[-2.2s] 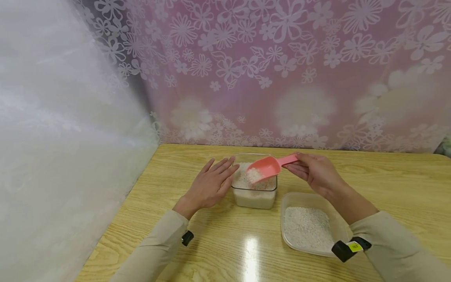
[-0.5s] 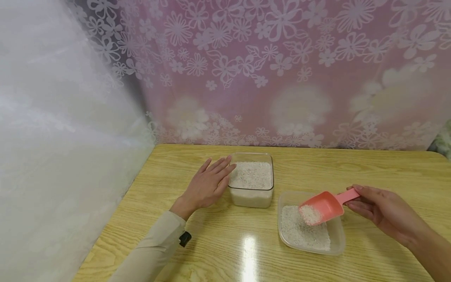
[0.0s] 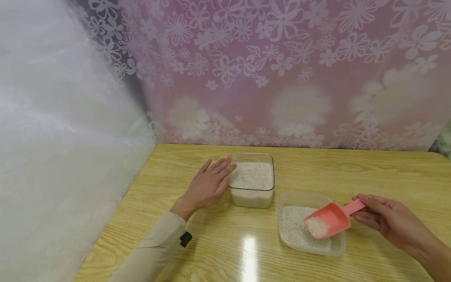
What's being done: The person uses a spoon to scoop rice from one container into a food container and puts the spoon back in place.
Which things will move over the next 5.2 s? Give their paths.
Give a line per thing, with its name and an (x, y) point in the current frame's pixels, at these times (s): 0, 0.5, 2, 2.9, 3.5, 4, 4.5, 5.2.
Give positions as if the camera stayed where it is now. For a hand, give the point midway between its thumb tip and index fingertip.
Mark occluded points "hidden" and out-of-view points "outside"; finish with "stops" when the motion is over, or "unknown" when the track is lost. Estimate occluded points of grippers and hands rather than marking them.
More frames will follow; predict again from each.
pink plastic scoop: (333, 219) (334, 222) (336, 228) (343, 218) (326, 181) (291, 158) (265, 162) (255, 171)
right hand: (363, 199) (365, 201) (365, 203) (375, 196) (363, 167) (326, 148) (293, 145) (276, 153)

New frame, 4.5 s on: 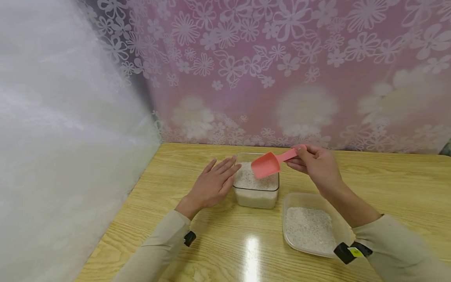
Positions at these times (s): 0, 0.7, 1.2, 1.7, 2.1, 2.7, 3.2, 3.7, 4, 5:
pink plastic scoop: (269, 164) (259, 173) (255, 177) (254, 176) (256, 174) (265, 170) (280, 167) (310, 175) (321, 189) (315, 201)
right hand: (298, 147) (281, 155) (274, 160) (276, 160) (283, 159) (293, 158) (310, 156) (342, 166) (354, 180) (347, 186)

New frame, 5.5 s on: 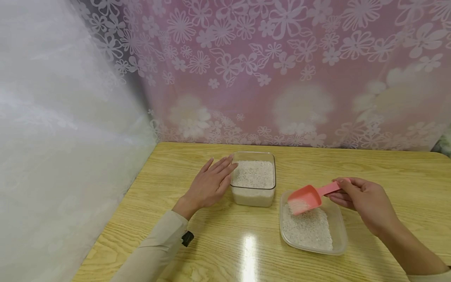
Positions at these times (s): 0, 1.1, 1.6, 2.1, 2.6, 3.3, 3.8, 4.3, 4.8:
pink plastic scoop: (309, 197) (316, 196) (311, 178) (282, 163) (262, 169) (253, 175) (251, 175) (255, 172) (266, 168)
right hand: (340, 180) (342, 180) (347, 163) (315, 149) (288, 150) (275, 159) (275, 158) (283, 159) (294, 157)

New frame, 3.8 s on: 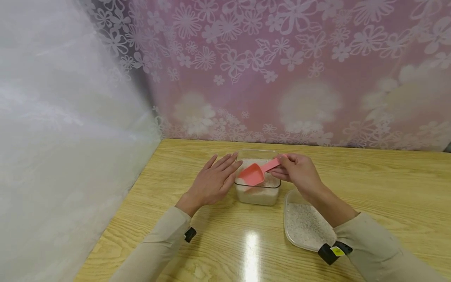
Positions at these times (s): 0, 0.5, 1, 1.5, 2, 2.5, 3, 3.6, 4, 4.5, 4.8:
pink plastic scoop: (256, 173) (260, 170) (271, 166) (287, 164) (312, 176) (323, 206) (319, 222) (318, 223) (320, 222) (321, 221) (323, 211)
right hand: (280, 157) (289, 158) (301, 156) (319, 155) (345, 168) (355, 191) (347, 199) (346, 198) (347, 197) (345, 199) (352, 190)

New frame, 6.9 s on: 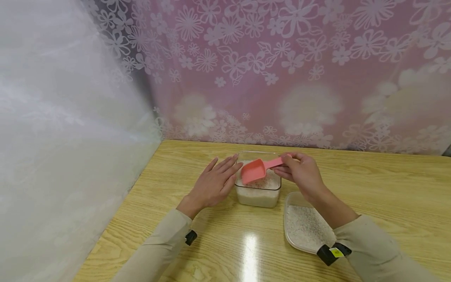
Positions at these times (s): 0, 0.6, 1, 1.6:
right hand: (285, 156) (287, 157) (292, 156) (295, 160)

